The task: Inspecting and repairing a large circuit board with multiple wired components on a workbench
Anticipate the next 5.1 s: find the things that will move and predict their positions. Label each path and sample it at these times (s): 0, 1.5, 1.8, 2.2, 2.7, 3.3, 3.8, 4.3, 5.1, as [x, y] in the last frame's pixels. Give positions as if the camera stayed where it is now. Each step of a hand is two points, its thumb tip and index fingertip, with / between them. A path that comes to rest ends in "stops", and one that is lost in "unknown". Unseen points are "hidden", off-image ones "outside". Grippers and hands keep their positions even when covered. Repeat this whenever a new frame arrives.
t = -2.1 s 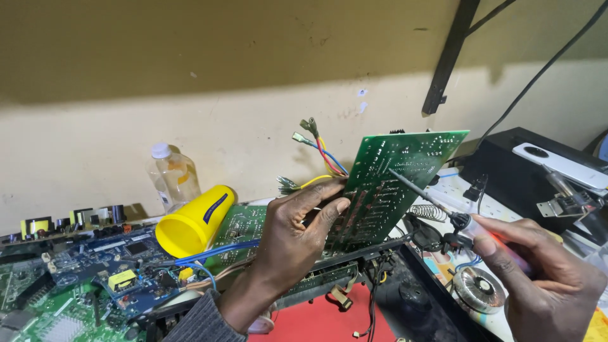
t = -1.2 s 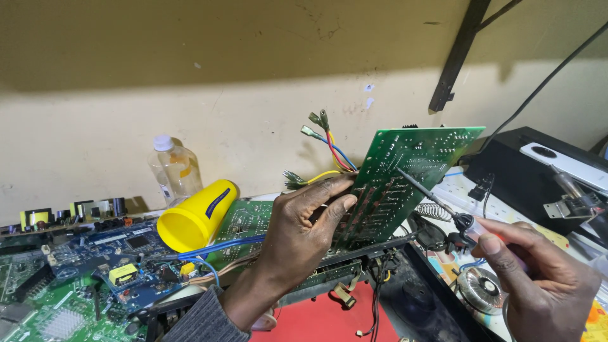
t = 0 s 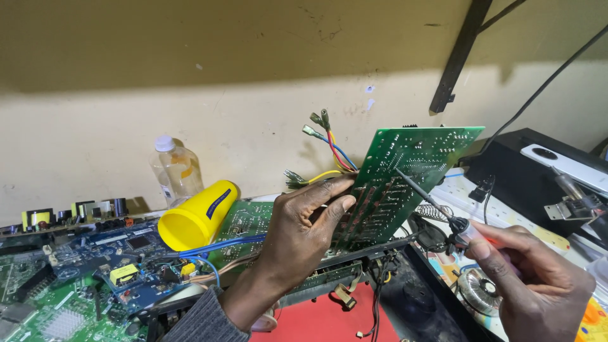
green relay circuit board with colored wires: [401, 183] [402, 183] [401, 183] [401, 182] [397, 186] [394, 186] [393, 184] [379, 175] [378, 169]
soldering iron with red light: [465, 230] [463, 230] [463, 230] [469, 230] [549, 233] [504, 229] [515, 215] stops
left hand: [352, 199]/[357, 182] [351, 200]/[355, 182] [351, 199]/[356, 182] [351, 199]/[355, 181] [351, 200]/[358, 182] [349, 201]/[354, 181] [347, 202]/[350, 177] [335, 212]/[326, 136] [340, 211]/[337, 146]
right hand: [472, 239]/[479, 223] [469, 238]/[478, 222] [469, 239]/[479, 221] [470, 241]/[488, 225] [557, 245]/[560, 230] [492, 229]/[505, 230] [478, 181]/[481, 179] [436, 130]/[429, 132] [436, 135]/[426, 129]

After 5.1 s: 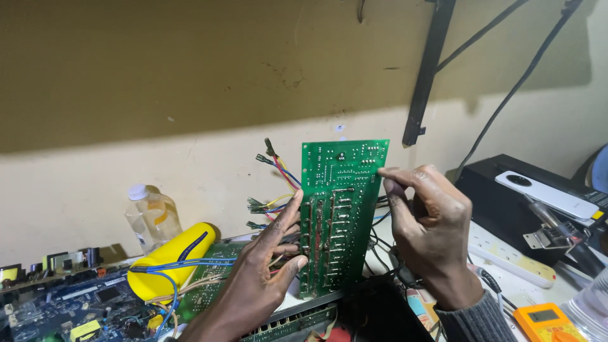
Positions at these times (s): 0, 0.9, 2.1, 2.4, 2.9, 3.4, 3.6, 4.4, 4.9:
right hand: [390, 181]/[379, 174] [389, 200]/[376, 193] [393, 205]/[373, 192] [392, 208]/[373, 193] [394, 203]/[375, 190] [392, 204]/[369, 190] [388, 203]/[369, 188] [381, 200]/[366, 187] [364, 203]/[359, 186]

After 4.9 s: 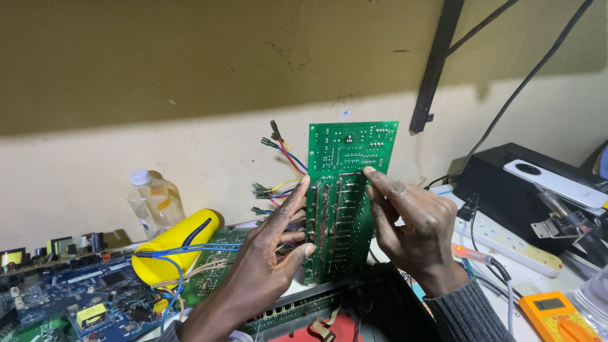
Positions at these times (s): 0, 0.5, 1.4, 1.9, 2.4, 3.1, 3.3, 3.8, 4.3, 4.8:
green relay circuit board with colored wires: [344, 200] [345, 200] [345, 201] [349, 203] [362, 228] [377, 301] [362, 284] [376, 265] [366, 248] [359, 235]
left hand: [309, 246]/[303, 178] [308, 247]/[304, 179] [308, 247]/[304, 178] [310, 243]/[302, 179] [329, 250]/[323, 219] [355, 300]/[388, 298] [298, 299]/[355, 268] [333, 284]/[344, 259] [350, 329]/[354, 285] [347, 320]/[345, 271]
right hand: [371, 188]/[366, 170] [360, 197]/[355, 172] [359, 195]/[362, 162] [394, 168]/[418, 129] [399, 214]/[423, 233] [434, 308]/[390, 232] [411, 305]/[388, 246] [403, 326]/[394, 236] [379, 326]/[384, 256] [393, 328]/[378, 258]

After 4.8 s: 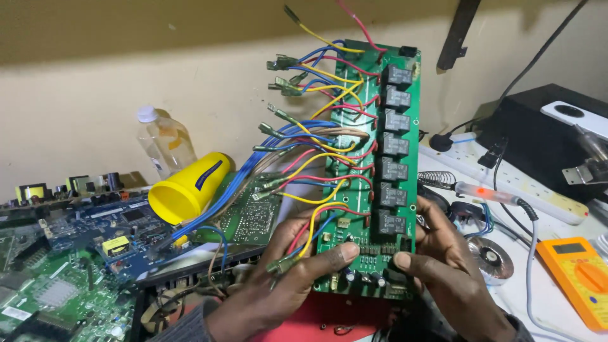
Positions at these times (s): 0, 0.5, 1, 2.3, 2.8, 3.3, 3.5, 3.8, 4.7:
green relay circuit board with colored wires: [369, 166] [364, 148] [351, 182] [351, 196] [344, 191] [352, 156] [338, 147] [315, 151] [304, 146]
left hand: [352, 245]/[352, 204] [349, 239]/[355, 207] [341, 228]/[348, 205] [337, 224]/[348, 217] [322, 195]/[338, 205] [289, 183]/[348, 192] [312, 189]/[321, 176] [282, 179]/[255, 152] [268, 166]/[252, 156]
right hand: [398, 255]/[387, 191] [406, 257]/[386, 211] [404, 247]/[370, 218] [410, 253]/[377, 219] [400, 230]/[380, 195] [385, 121]/[379, 116] [362, 103]/[356, 107] [338, 112]/[357, 106] [296, 170]/[289, 109]

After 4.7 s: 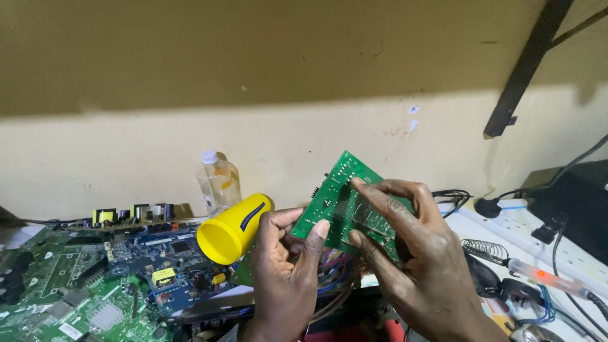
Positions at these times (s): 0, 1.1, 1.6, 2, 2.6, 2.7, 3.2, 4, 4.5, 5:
right hand: [355, 237]/[355, 179] [347, 247]/[347, 179] [345, 248]/[348, 175] [344, 248]/[346, 179] [344, 249]/[343, 182] [344, 249]/[347, 177] [341, 251]/[340, 186] [338, 253]/[337, 187] [336, 252]/[336, 189] [335, 251]/[340, 183]

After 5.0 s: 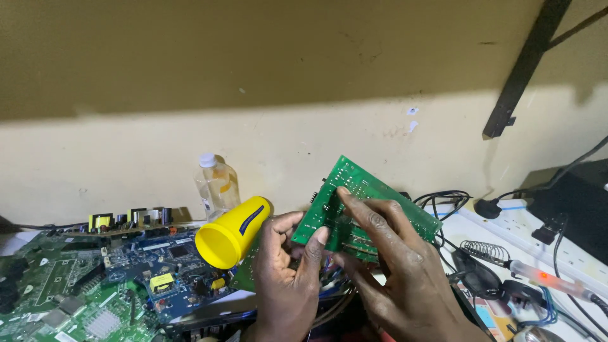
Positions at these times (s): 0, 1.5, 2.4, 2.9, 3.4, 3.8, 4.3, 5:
left hand: [324, 232]/[311, 218] [290, 232]/[308, 217] [288, 223]/[305, 213] stops
right hand: [336, 257]/[340, 188] [334, 260]/[336, 190] [340, 269]/[319, 225] [337, 273]/[318, 235] [336, 266]/[322, 221] [337, 270]/[321, 224] [340, 264]/[339, 197] [334, 264]/[326, 206]

